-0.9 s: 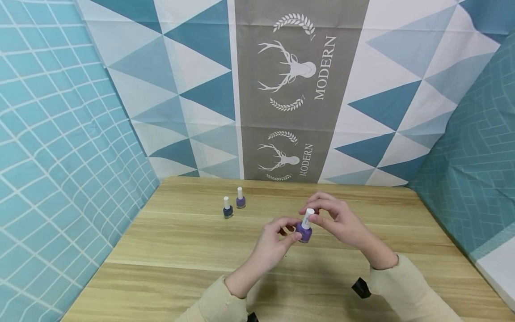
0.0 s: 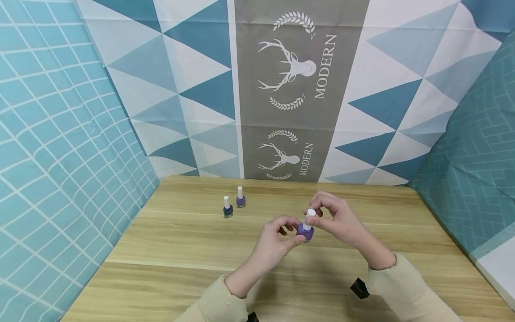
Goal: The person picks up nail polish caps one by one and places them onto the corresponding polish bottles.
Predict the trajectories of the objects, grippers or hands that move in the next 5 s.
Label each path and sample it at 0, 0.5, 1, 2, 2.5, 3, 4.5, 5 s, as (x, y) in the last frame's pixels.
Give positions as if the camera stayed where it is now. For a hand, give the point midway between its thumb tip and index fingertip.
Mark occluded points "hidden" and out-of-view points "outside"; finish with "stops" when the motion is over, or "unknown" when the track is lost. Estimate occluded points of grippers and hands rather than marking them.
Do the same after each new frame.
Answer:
purple nail polish bottle: (305, 233) (306, 233) (304, 233) (305, 231) (303, 229) (299, 228) (261, 207) (256, 206)
white nail polish cap: (310, 217) (310, 217) (308, 217) (307, 215) (305, 215) (300, 215) (261, 198) (255, 197)
left hand: (301, 234) (302, 234) (299, 231) (301, 231) (299, 231) (296, 230) (256, 209) (251, 207)
right hand: (304, 222) (304, 221) (301, 217) (301, 217) (298, 216) (293, 216) (331, 217) (334, 221)

